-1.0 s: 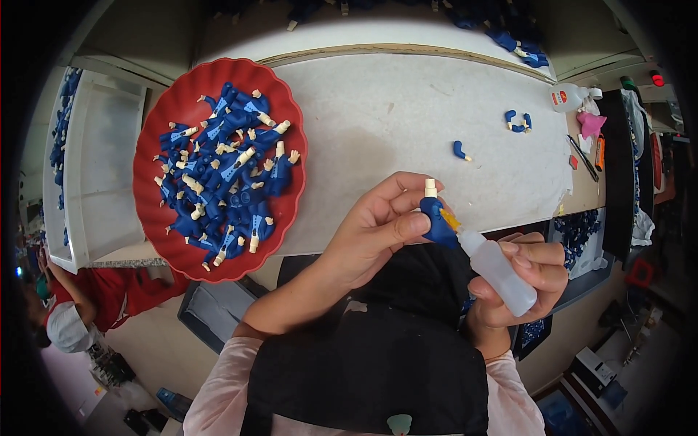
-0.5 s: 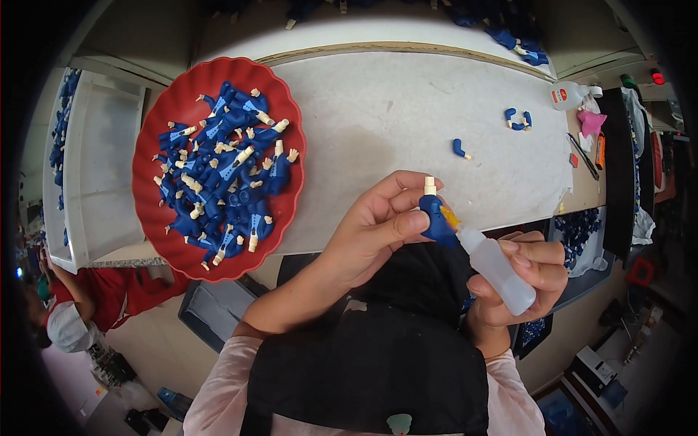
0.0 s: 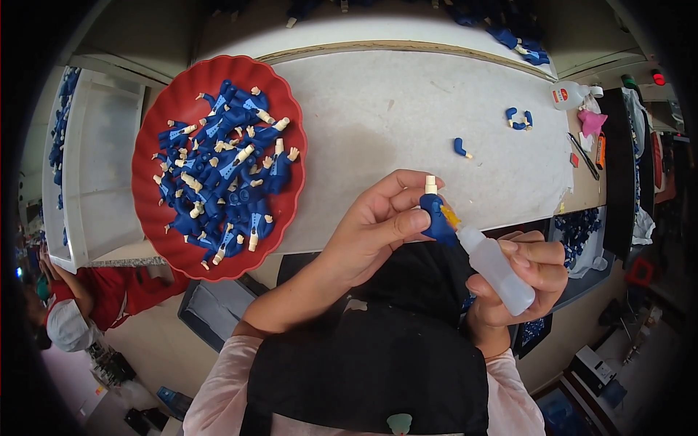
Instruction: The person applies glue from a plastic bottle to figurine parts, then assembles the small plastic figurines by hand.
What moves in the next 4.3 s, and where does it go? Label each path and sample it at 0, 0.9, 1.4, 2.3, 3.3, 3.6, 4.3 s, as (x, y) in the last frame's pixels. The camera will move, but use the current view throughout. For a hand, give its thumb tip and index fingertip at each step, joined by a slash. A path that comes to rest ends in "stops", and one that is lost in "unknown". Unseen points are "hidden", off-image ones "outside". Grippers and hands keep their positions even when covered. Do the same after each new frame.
blue figurine torso: (435, 214) (434, 213) (417, 160) hidden (452, 163) stops
translucent glue bottle with yellow nozzle: (495, 267) (495, 266) (563, 225) (580, 220) (582, 195) (576, 196) (574, 228)
pink cloth: (592, 122) (592, 122) (592, 122) (597, 128) (611, 159) (609, 164) (633, 156)
left hand: (425, 213)/(437, 183) (422, 211)/(435, 183) (399, 170)/(405, 134) (584, 134)/(588, 135) (600, 155)/(597, 155) (597, 161)/(593, 164) (626, 153)/(622, 155)
right hand: (450, 286)/(519, 264) (450, 284)/(518, 263) (555, 230)/(571, 220) (585, 219)/(588, 199) (576, 191)/(593, 170) (569, 192)/(584, 172) (576, 221)/(585, 207)

